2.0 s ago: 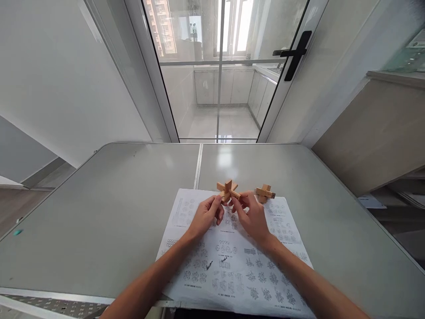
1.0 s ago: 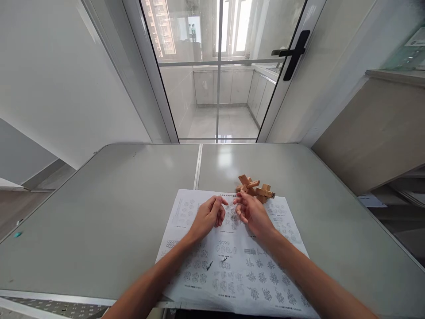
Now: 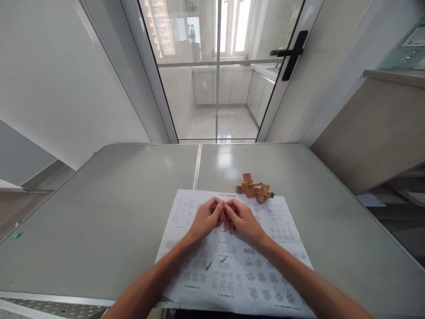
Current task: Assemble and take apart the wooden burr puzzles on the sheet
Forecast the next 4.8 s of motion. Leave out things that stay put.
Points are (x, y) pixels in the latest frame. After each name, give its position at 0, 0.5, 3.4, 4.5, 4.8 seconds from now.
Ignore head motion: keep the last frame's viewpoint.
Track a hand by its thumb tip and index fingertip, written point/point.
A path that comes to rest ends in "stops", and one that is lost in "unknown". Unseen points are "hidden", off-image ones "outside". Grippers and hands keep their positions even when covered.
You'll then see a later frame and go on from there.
right hand: (223, 203)/(223, 214) (223, 204)/(224, 215) (221, 215)/(223, 223) stops

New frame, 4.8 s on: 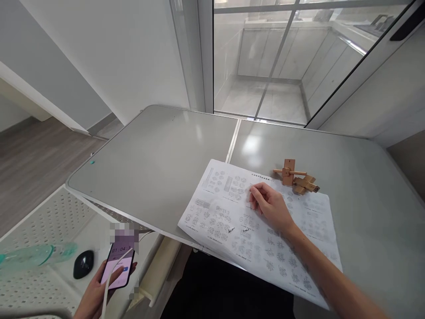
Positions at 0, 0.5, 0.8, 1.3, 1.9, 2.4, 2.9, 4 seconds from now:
smartphone: (120, 261) (118, 256) (111, 256) (95, 256) (96, 253) (99, 257) (98, 255) (96, 252)
left hand: (124, 263)/(120, 255) (125, 260)/(129, 249) unknown

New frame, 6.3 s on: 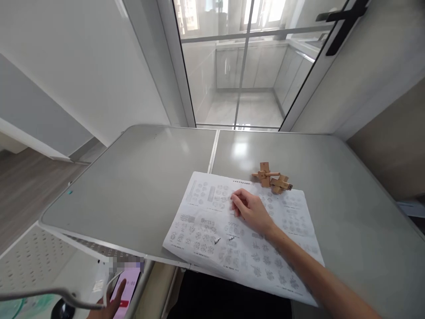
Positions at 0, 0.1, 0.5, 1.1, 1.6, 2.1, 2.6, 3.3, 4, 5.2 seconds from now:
notched flat wooden puzzle piece: (265, 175) (265, 175) (265, 175) (258, 166) (240, 180) (234, 182) (236, 181) (233, 185) (233, 184) (234, 189)
slotted flat wooden puzzle piece: hidden hidden hidden hidden (241, 174) (229, 177) (227, 177) (230, 185) (227, 186) (226, 190)
slotted flat wooden puzzle piece: hidden hidden hidden hidden (240, 179) (232, 183) (233, 183) (232, 180) (232, 181) (235, 186)
right hand: (232, 195)/(233, 204) (233, 194)/(233, 203) (248, 181)/(246, 184) (252, 174)/(252, 167) (250, 177)/(250, 191) (245, 180)/(241, 180) (242, 182)/(239, 182) (242, 184)/(239, 186) (241, 186)/(238, 185) (242, 190)/(240, 190)

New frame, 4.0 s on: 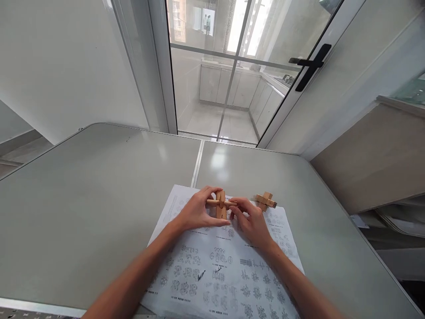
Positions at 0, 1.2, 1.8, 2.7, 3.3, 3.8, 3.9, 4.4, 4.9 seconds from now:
slotted flat wooden puzzle piece: (221, 208) (218, 214) (217, 209) (193, 178) (191, 185) (187, 186) stops
left hand: (229, 225)/(225, 192) (228, 230)/(226, 199) (225, 224)/(224, 194) (205, 186)/(191, 171) (202, 193)/(190, 179) (205, 185)/(202, 175) (214, 196)/(211, 181) (224, 213)/(221, 207) (224, 214)/(220, 209)

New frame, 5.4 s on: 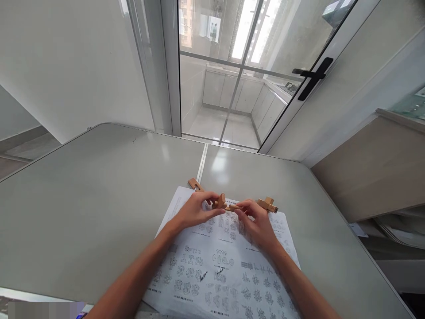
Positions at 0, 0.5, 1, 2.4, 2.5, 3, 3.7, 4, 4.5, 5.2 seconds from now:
slotted flat wooden puzzle piece: (220, 201) (222, 212) (221, 209) (215, 202) (215, 202) (212, 204) (194, 181) (193, 184) (192, 186) (189, 187)
left hand: (226, 211)/(223, 207) (224, 206)/(235, 204) (222, 201)/(235, 201) (220, 195)/(230, 198) (220, 195)/(230, 199) (220, 194)/(230, 201) (198, 178)/(200, 185) (195, 182)/(195, 188) (196, 184)/(194, 191) (209, 191)/(209, 188)

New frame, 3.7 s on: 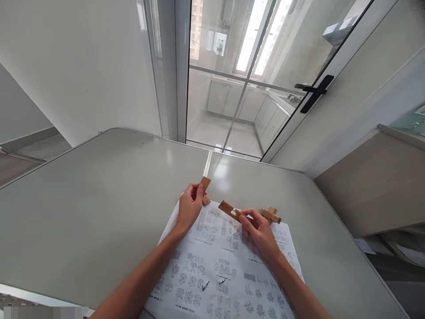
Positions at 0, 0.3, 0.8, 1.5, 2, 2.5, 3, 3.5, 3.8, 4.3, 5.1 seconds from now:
notched flat wooden puzzle piece: (230, 211) (230, 211) (230, 211) (229, 211) (230, 213) (208, 194) (206, 192) (205, 191) (207, 196) (207, 195) (206, 192)
slotted flat wooden puzzle piece: (203, 187) (201, 190) (200, 191) (198, 193) stops
chunky wooden burr puzzle: (270, 215) (270, 215) (270, 215) (270, 215) (270, 215) (270, 215) (270, 215) (270, 215) (270, 215) (270, 215) (260, 211)
left hand: (204, 184)/(205, 191) (201, 188)/(200, 194) (201, 190)/(198, 196) (214, 197)/(214, 195) (225, 208)/(223, 210) (204, 191)/(203, 195) (204, 192)/(200, 197) (205, 194)/(201, 192) (210, 196)/(209, 194) (215, 201)/(217, 199) (223, 207)/(224, 207)
right hand: (240, 216)/(240, 218) (240, 216)/(239, 218) (240, 216)/(239, 219) (240, 216)/(239, 219) (238, 217)/(237, 215) (238, 217)/(235, 215) (238, 217)/(235, 216) (238, 217)/(235, 216) (250, 208)/(242, 213) (271, 202)/(254, 205) (248, 216)/(239, 225)

